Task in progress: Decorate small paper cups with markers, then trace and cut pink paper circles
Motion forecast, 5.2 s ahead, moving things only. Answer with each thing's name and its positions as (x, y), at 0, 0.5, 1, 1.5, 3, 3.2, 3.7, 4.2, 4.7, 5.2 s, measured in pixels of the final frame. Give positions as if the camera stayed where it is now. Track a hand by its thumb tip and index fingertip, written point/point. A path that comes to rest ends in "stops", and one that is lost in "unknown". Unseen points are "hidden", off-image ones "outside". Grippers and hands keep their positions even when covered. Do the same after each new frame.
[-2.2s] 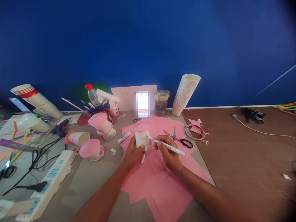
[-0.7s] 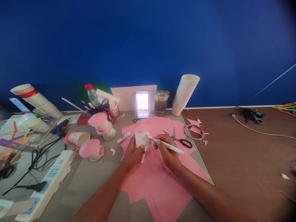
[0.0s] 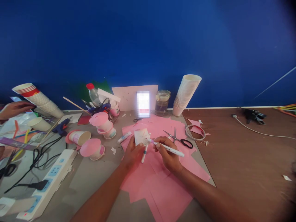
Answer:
white marker with pink tip: (166, 147) (166, 147) (169, 143) (164, 145) (155, 152) (156, 151) (156, 154) (155, 157) (157, 157) (157, 156)
right hand: (157, 143)/(154, 143) (158, 143)/(155, 143) (163, 138)/(162, 132) (157, 142)/(156, 135) (151, 149)/(145, 141) (151, 149)/(148, 139) (149, 153)/(145, 141) (150, 157)/(144, 145) (152, 154)/(146, 144) (151, 153)/(146, 144)

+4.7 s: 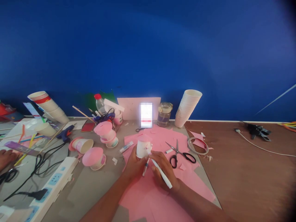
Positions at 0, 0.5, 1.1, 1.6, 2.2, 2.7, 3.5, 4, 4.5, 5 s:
white marker with pink tip: (160, 171) (160, 170) (160, 171) (163, 169) (163, 163) (161, 172) stops
right hand: (154, 167)/(149, 156) (154, 166)/(149, 156) (154, 166)/(149, 157) (158, 165)/(154, 154) (156, 160)/(155, 151) (155, 171)/(149, 159) (154, 166)/(149, 157) (154, 166)/(149, 157) (155, 169)/(149, 159) (154, 168)/(149, 158)

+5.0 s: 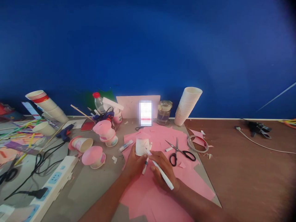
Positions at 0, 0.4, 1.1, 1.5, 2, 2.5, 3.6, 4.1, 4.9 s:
white marker with pink tip: (160, 171) (160, 170) (163, 162) stops
right hand: (153, 166)/(148, 156) (154, 166)/(149, 156) (158, 157)/(153, 149) stops

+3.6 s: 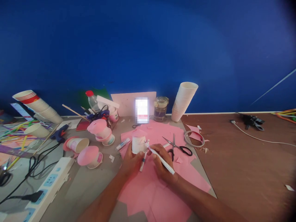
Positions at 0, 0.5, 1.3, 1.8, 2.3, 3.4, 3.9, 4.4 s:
white marker with pink tip: (161, 159) (161, 160) (160, 159) (163, 155) (161, 157) (156, 165) (157, 164) (154, 167)
left hand: (143, 151)/(141, 143) (143, 151)/(141, 144) (143, 150)/(141, 144) (143, 149)/(140, 143) (140, 147)/(139, 141) (140, 149)/(140, 143) (135, 144)/(139, 139) (137, 146)/(138, 141)
right hand: (155, 155)/(150, 149) (154, 155)/(150, 149) (155, 155)/(150, 149) (159, 151)/(156, 142) (155, 152)/(153, 143) (149, 162)/(146, 150) (149, 161)/(148, 148) (147, 165)/(144, 152)

